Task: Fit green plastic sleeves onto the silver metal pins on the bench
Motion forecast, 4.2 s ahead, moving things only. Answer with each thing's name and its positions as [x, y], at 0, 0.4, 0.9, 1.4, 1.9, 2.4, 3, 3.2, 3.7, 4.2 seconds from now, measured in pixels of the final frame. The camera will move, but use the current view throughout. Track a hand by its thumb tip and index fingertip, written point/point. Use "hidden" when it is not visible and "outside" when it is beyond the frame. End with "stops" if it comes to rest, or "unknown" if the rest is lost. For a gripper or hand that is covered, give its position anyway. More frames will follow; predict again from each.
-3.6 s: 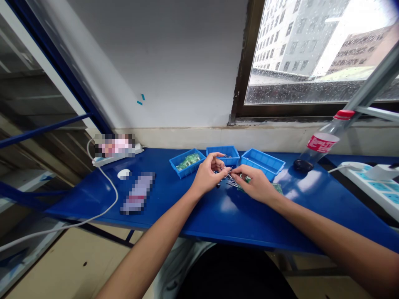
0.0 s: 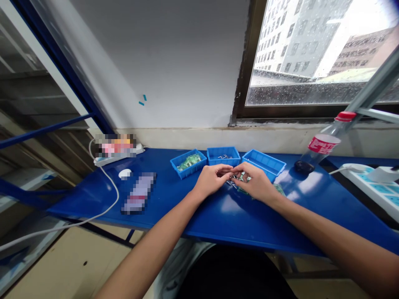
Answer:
left hand: [233, 175]/[235, 170] [231, 180]/[234, 160] [230, 173]/[229, 153] [234, 172]/[232, 172] [236, 172]/[234, 172] [230, 170]/[235, 167] [231, 184]/[232, 179] [228, 181]/[231, 179] [226, 175]/[230, 172] [233, 172]/[232, 167]
right hand: [233, 178]/[232, 174] [232, 176]/[233, 176] [236, 173]/[235, 176] [233, 175]/[229, 176] [234, 175]/[229, 176] [236, 170]/[235, 172] [233, 164]/[235, 174] [234, 172]/[237, 179] stops

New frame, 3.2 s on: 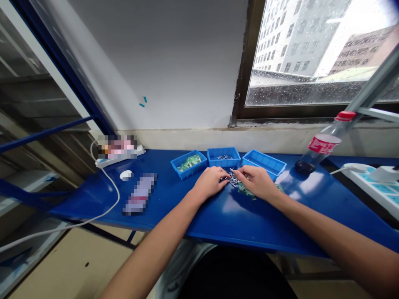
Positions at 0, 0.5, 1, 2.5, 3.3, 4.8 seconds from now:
left hand: [229, 182]/[231, 180] [226, 175]/[230, 173] [233, 172]/[233, 167] [237, 176]/[237, 174] [232, 177]/[232, 158] [226, 167]/[232, 165]
right hand: [234, 172]/[237, 180] [234, 174]/[234, 176] [234, 174]/[235, 171] [238, 175]/[237, 173] [234, 174]/[234, 174] [235, 174]/[232, 174]

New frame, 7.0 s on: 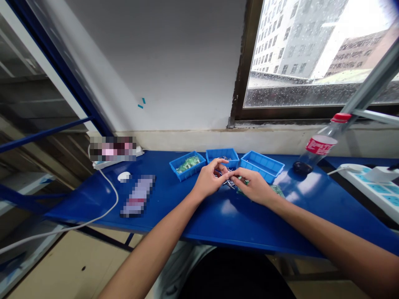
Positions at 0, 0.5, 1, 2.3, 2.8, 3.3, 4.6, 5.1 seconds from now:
left hand: [234, 174]/[230, 165] [234, 173]/[232, 167] [231, 170]/[231, 170] [219, 165]/[219, 161] [225, 170]/[227, 166] [228, 173]/[230, 171] [230, 176]/[235, 170] [236, 178]/[237, 174]
right hand: [232, 178]/[227, 179] [232, 176]/[229, 178] [231, 178]/[231, 178] [231, 184]/[226, 178] [234, 181]/[230, 181] [234, 179]/[231, 181] [234, 176]/[234, 176] [236, 177]/[235, 175]

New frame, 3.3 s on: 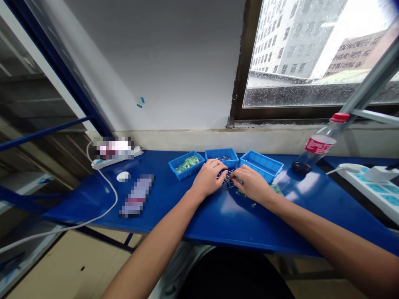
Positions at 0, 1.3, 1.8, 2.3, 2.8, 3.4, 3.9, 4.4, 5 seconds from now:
left hand: [227, 173]/[229, 170] [229, 176]/[234, 170] [235, 177]/[237, 173] [230, 181]/[235, 165] [230, 174]/[231, 158] [228, 168]/[230, 167] [226, 170]/[232, 164] [229, 178]/[228, 169] [233, 172]/[232, 163]
right hand: [233, 178]/[231, 181] [233, 176]/[234, 175] [236, 177]/[234, 175] [234, 178]/[233, 178] [234, 175]/[234, 176] [232, 175]/[230, 176] [234, 173]/[232, 173] [232, 176]/[229, 175] [233, 175]/[230, 177]

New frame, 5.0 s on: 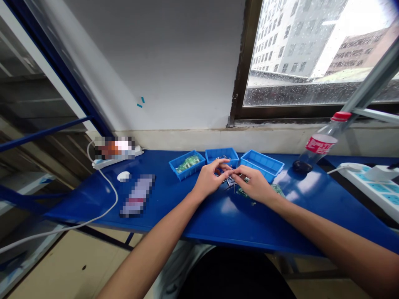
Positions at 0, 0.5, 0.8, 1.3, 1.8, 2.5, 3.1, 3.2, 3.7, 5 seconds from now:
bunch of green plastic sleeves: hidden hidden [248, 192] [248, 192] [242, 180] [240, 179] [239, 179] [239, 179] [230, 173] [233, 168]
silver metal pin: [231, 171] [233, 169] [236, 162] hidden hidden hidden hidden hidden hidden hidden
left hand: [233, 172]/[232, 163] [232, 171]/[234, 171] [231, 180]/[231, 175] [248, 202]/[252, 190] [243, 193]/[241, 191] [237, 189]/[240, 189] [235, 192]/[239, 193] [235, 190]/[239, 191] [226, 172]/[232, 168] [230, 171]/[228, 159]
right hand: [233, 175]/[230, 177] [232, 174]/[232, 175] [237, 163]/[235, 167] [237, 161]/[239, 170] [238, 168]/[241, 175] [237, 169]/[239, 175] [237, 170]/[239, 176] [237, 170]/[240, 176] [234, 174]/[232, 168] [236, 170]/[238, 162]

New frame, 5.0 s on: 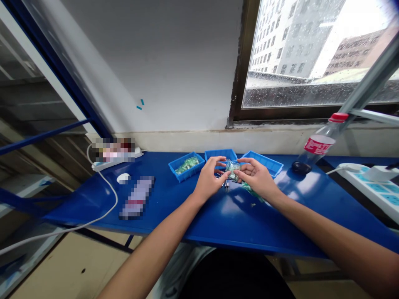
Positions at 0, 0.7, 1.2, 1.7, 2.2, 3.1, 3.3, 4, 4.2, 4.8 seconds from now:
left hand: [230, 172]/[227, 161] [231, 175]/[231, 161] [234, 176]/[232, 167] [230, 174]/[230, 164] [229, 173]/[232, 168] [235, 176]/[233, 170] [230, 173]/[231, 167] [233, 174]/[232, 169] [229, 173]/[232, 167] [196, 160]/[203, 156]
right hand: [235, 171]/[238, 164] [234, 174]/[233, 172] [232, 181]/[230, 171] [234, 174]/[236, 173] [233, 177]/[232, 173] [233, 176]/[236, 170] [232, 178]/[232, 169] [234, 175]/[238, 170] [231, 181]/[230, 170] [233, 178]/[230, 173]

